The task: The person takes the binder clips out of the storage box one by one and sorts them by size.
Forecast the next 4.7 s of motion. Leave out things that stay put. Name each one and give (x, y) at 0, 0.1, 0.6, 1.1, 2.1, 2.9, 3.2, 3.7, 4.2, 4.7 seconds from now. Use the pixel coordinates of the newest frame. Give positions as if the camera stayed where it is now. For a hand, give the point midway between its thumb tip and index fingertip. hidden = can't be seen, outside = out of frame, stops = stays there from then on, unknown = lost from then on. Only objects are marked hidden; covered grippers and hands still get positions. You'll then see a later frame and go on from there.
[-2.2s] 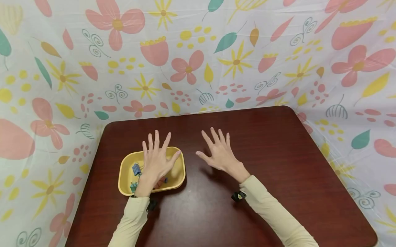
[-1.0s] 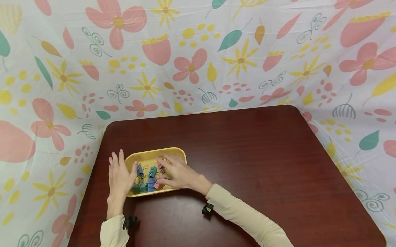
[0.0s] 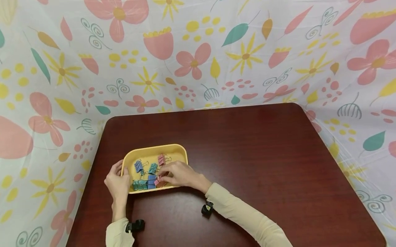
large pink binder clip: (160, 181) (159, 181) (162, 177) (167, 162) (198, 146) (200, 150) stops
right hand: (166, 179) (165, 179) (165, 169) (173, 151) (204, 136) (204, 131) (193, 127) (165, 137) (152, 157) (153, 173)

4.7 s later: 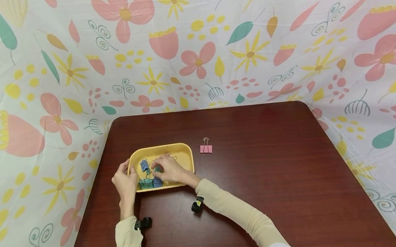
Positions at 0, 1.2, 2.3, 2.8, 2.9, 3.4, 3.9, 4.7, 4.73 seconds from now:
medium teal binder clip: (158, 169) (166, 158) (192, 150) (204, 160) (205, 162) (206, 166) stops
right hand: (159, 172) (175, 151) (197, 140) (208, 149) (209, 153) (210, 158) (195, 144) (158, 166) (157, 167)

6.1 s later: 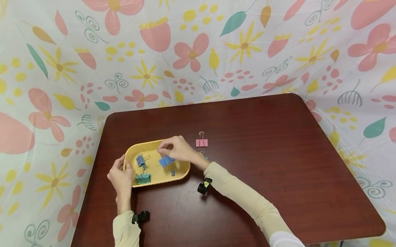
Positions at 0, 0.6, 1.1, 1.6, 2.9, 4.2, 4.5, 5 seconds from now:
large blue binder clip: (166, 161) (185, 147) (203, 141) (222, 139) (224, 144) stops
right hand: (165, 152) (184, 137) (205, 130) (225, 129) (205, 122) (151, 154) (147, 160) (141, 174)

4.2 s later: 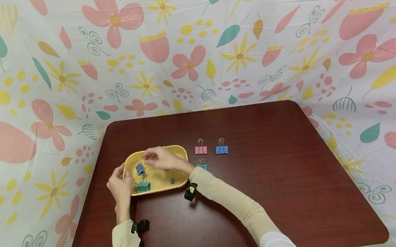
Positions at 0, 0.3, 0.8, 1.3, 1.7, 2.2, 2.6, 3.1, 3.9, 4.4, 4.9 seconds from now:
large teal binder clip: (142, 187) (142, 187) (142, 187) (145, 187) (147, 177) (160, 164) (168, 158) (184, 150) (216, 144) (233, 144) (241, 147)
right hand: (150, 160) (146, 167) (140, 181) (144, 179) (148, 168) (159, 153) (169, 146) (186, 138) (219, 132) (238, 133) (247, 137)

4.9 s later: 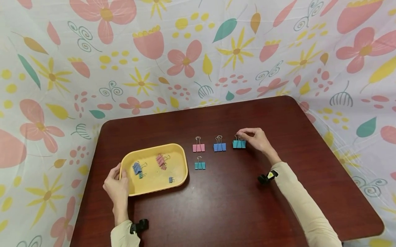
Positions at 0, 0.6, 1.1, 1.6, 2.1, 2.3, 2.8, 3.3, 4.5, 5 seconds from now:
medium pink binder clip: (161, 161) (161, 161) (161, 161) (161, 161) (161, 161) (161, 161) (161, 161) (160, 160) (167, 150) (186, 150)
right hand: (245, 134) (244, 125) (228, 120) (200, 123) (175, 139) (172, 147) (167, 159) (168, 156) (174, 141) (190, 140)

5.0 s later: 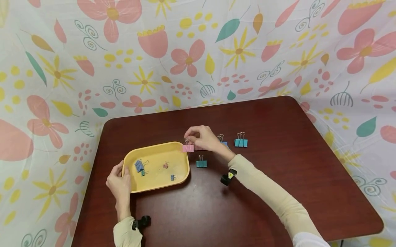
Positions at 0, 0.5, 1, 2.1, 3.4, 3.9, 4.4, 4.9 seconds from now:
medium pink binder clip: (188, 148) (210, 146) (222, 157) stops
medium blue binder clip: (139, 165) (139, 165) (139, 165) (139, 165) (138, 166) (147, 167) (155, 162) (171, 158)
right hand: (193, 138) (215, 136) (227, 148) (193, 136) (145, 163) (151, 161) (161, 154) (174, 148)

